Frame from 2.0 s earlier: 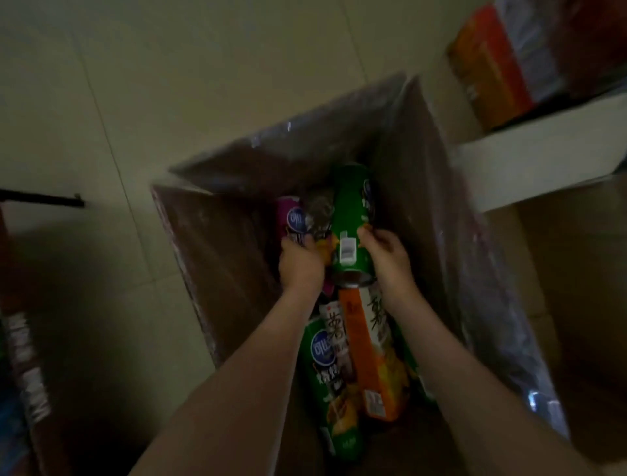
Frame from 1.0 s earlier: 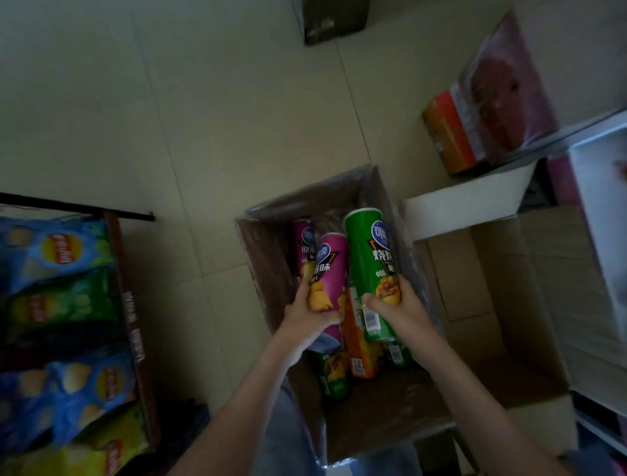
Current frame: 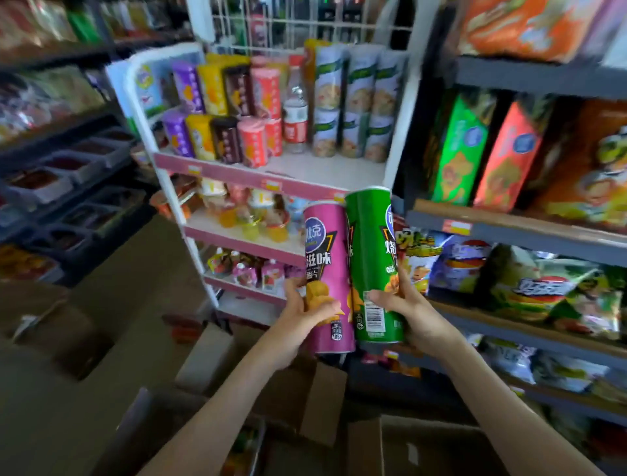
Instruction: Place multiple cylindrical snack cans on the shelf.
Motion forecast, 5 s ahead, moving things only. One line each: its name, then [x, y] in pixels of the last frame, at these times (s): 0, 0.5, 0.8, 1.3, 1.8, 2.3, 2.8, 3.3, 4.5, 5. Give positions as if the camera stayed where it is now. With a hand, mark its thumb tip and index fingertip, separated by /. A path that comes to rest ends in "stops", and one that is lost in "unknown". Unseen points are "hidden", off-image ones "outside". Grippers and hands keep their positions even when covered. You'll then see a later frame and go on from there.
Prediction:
pink chip can: [328, 277] outside outside outside outside outside outside outside outside outside
green chip can: [374, 265] outside outside outside outside outside outside outside outside outside
left hand: [339, 306]/[316, 286] outside outside outside outside outside outside outside outside outside
right hand: [367, 301]/[370, 263] outside outside outside outside outside outside outside outside outside

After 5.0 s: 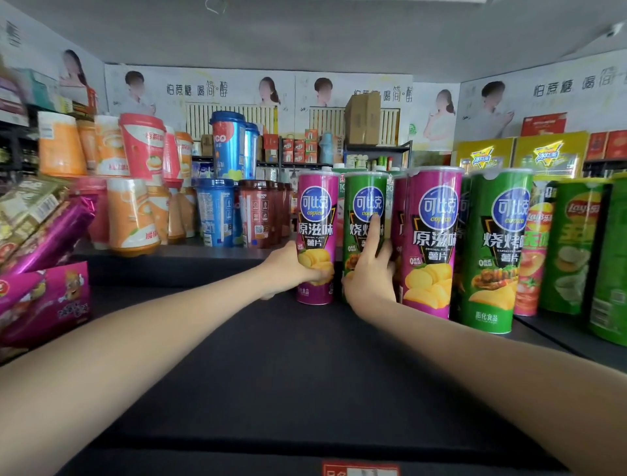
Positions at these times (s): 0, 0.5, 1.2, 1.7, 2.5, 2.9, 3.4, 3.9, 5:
green chip can: [364, 236] [364, 236] [356, 257] stops
left hand: [327, 278]/[310, 255] [330, 277]/[289, 248] outside unknown
right hand: [348, 273]/[382, 215] [346, 289]/[374, 220] outside unknown

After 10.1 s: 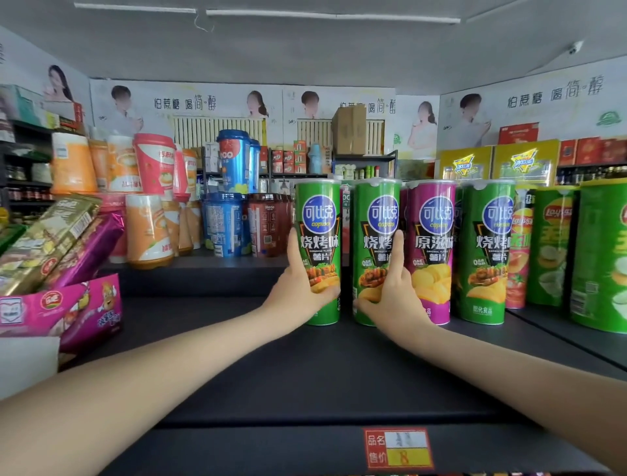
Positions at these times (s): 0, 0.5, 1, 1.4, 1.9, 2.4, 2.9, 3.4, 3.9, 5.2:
left hand: [341, 289]/[296, 225] [343, 308]/[313, 232] [342, 328]/[319, 292] unknown
right hand: [356, 299]/[403, 229] [358, 301]/[404, 229] [369, 329]/[371, 289] outside unknown

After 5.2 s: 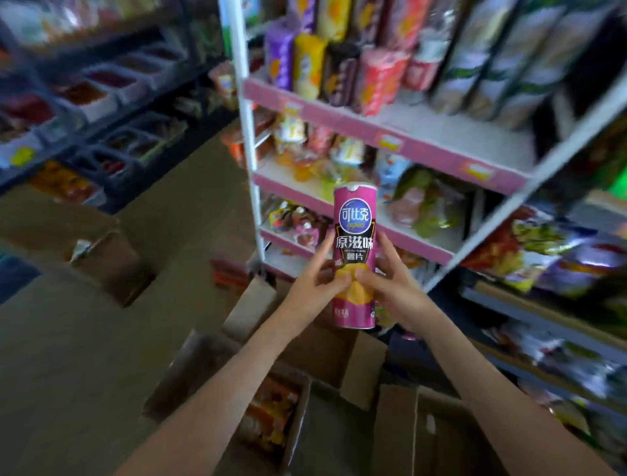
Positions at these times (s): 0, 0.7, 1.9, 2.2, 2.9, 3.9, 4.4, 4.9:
pink chip can: [355, 256] outside hidden outside outside outside hidden hidden
left hand: [348, 278]/[334, 235] outside outside outside outside outside outside outside
right hand: [354, 274]/[372, 231] outside outside outside outside outside outside outside

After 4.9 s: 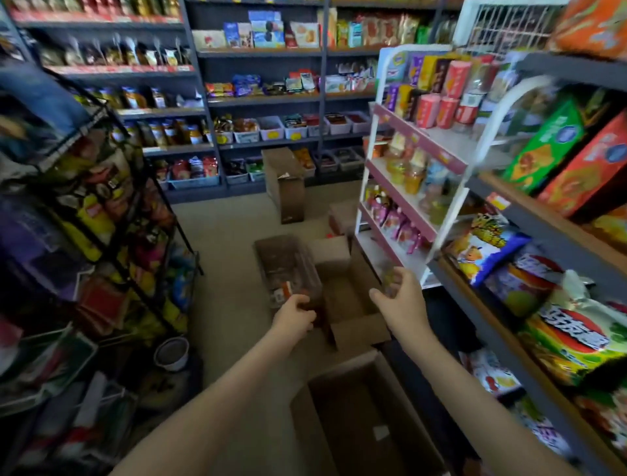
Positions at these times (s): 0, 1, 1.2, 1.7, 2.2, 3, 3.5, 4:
orange and white chip box: [287, 292] [287, 292] [287, 292] [290, 293] [283, 291] [277, 291] [283, 243] [324, 173]
brown and white chip box: hidden hidden hidden [294, 266] [294, 266] [292, 283] [300, 228] [326, 156]
left hand: [313, 313]/[310, 300] [260, 249]/[257, 248] [277, 263]/[278, 259] [302, 294]/[292, 288] [291, 290]/[280, 280] [285, 291]/[274, 280] [289, 246]/[278, 232] [329, 181]/[332, 164]
right hand: [370, 288]/[389, 267] [289, 246]/[298, 246] [291, 258]/[301, 259] [303, 288]/[308, 285] [301, 287]/[306, 284] [290, 302]/[303, 292] [297, 251]/[311, 237] [334, 184]/[357, 168]

